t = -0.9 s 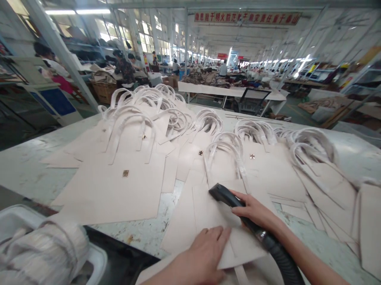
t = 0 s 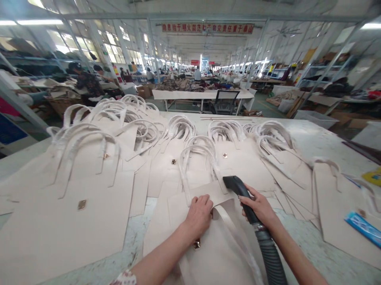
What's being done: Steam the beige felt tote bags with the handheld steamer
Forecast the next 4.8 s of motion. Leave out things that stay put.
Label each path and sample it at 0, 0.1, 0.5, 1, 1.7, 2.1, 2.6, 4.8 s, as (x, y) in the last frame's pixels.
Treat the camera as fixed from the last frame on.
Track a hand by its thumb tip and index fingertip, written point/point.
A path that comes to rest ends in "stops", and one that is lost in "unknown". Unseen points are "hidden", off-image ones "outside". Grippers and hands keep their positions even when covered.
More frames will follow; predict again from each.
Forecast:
black handheld steamer with hose: (244, 198) (249, 197) (253, 186) (280, 193) (309, 260) (331, 272) (298, 281) hidden
beige felt tote bag with gold clasp: (211, 241) (212, 240) (206, 238) (199, 241) (193, 241) (205, 214) (202, 214) hidden
left hand: (209, 213)/(212, 208) (209, 209)/(210, 204) (209, 203)/(209, 200) (203, 191)/(204, 191) (202, 192)/(206, 187) (211, 210)/(224, 206) (212, 234)/(216, 228) unknown
right hand: (240, 196)/(241, 183) (244, 196)/(246, 183) (247, 184)/(251, 174) (276, 196)/(277, 182) (307, 262)/(300, 239) (323, 269)/(328, 247) outside/(295, 259) unknown

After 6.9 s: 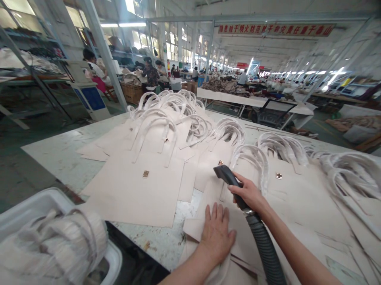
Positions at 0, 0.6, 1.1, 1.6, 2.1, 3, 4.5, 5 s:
black handheld steamer with hose: (233, 184) (229, 188) (265, 191) (293, 230) (294, 240) (320, 245) (304, 204) (296, 197)
left hand: (237, 232)/(229, 211) (231, 229)/(229, 220) (231, 226)/(233, 213) (270, 240)/(265, 226) (272, 239)/(266, 225) (274, 236)/(270, 225) (273, 234)/(267, 224) (274, 218)/(272, 205)
right hand: (229, 188)/(227, 172) (226, 189)/(222, 177) (263, 196)/(262, 180) (293, 237)/(289, 217) (296, 243)/(286, 220) (319, 243)/(311, 225) (302, 204)/(297, 192) (293, 197)/(292, 186)

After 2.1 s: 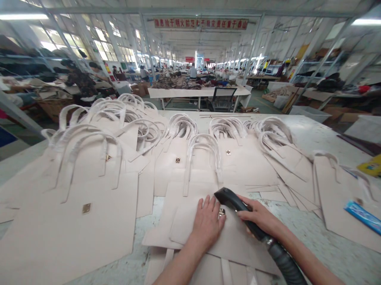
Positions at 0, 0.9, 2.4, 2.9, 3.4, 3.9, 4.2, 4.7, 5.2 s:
black handheld steamer with hose: (238, 207) (256, 200) (243, 173) (238, 169) (231, 181) (234, 185) (229, 181) (240, 187) (230, 178)
left hand: (225, 214)/(221, 203) (227, 210)/(225, 202) (226, 209)/(223, 201) (226, 194)/(224, 183) (217, 194)/(215, 184) (215, 197)/(213, 187) (215, 200)/(214, 189) (218, 210)/(215, 195) (215, 209)/(211, 195)
right hand: (238, 209)/(232, 192) (254, 200)/(251, 187) (241, 174)/(238, 164) (235, 170)/(234, 161) (229, 185)/(228, 172) (231, 186)/(228, 174) (226, 184)/(225, 172) (236, 189)/(235, 175) (227, 181)/(226, 169)

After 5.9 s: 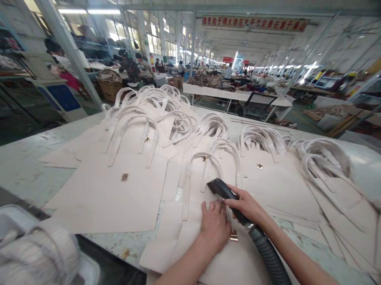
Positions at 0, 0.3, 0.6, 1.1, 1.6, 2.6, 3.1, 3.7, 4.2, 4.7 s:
black handheld steamer with hose: (229, 198) (225, 191) (224, 186) (221, 194) (212, 195) (208, 186) (206, 189) (203, 183) (207, 189) (207, 193)
beige felt tote bag with gold clasp: (217, 249) (217, 249) (217, 249) (217, 249) (217, 249) (213, 235) (210, 237) (208, 237) stops
left hand: (230, 219)/(226, 202) (226, 216)/(219, 201) (227, 217)/(219, 200) (226, 219)/(217, 201) (227, 219)/(218, 201) (189, 185)/(187, 175) (186, 194)/(182, 188) (185, 193)/(185, 188) (189, 191)/(190, 182) (190, 191)/(192, 182)
right hand: (228, 200)/(225, 183) (223, 191)/(218, 178) (222, 189)/(218, 175) (218, 198)/(215, 180) (209, 196)/(202, 182) (204, 189)/(201, 177) (204, 193)/(198, 179) (202, 188)/(201, 173) (205, 196)/(206, 181) (205, 197)/(205, 181)

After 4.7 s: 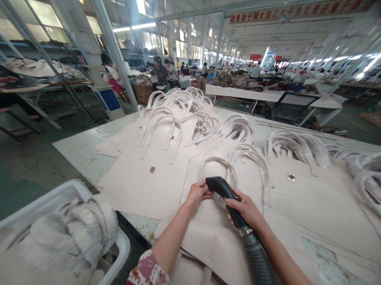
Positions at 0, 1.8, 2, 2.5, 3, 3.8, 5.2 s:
black handheld steamer with hose: (228, 196) hidden (245, 207) (226, 198) (237, 193) (236, 208) (295, 226)
beige felt tote bag with gold clasp: (221, 239) (215, 231) (225, 242) (221, 241) (223, 238) (220, 245) (227, 244)
left hand: (210, 191)/(212, 183) (209, 195)/(210, 197) (210, 194)/(210, 191) (209, 192)/(210, 191) (208, 187)/(209, 179) (212, 194)/(217, 193) (221, 200)/(223, 183)

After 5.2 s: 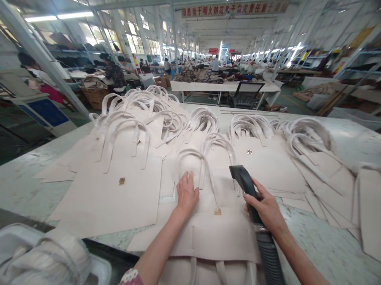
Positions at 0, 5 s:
black handheld steamer with hose: (248, 190) (221, 232)
beige felt tote bag with gold clasp: (205, 226) (206, 248)
left hand: (196, 189)/(194, 175) (167, 266)/(176, 242)
right hand: (243, 194)/(248, 178) (217, 251)/(209, 211)

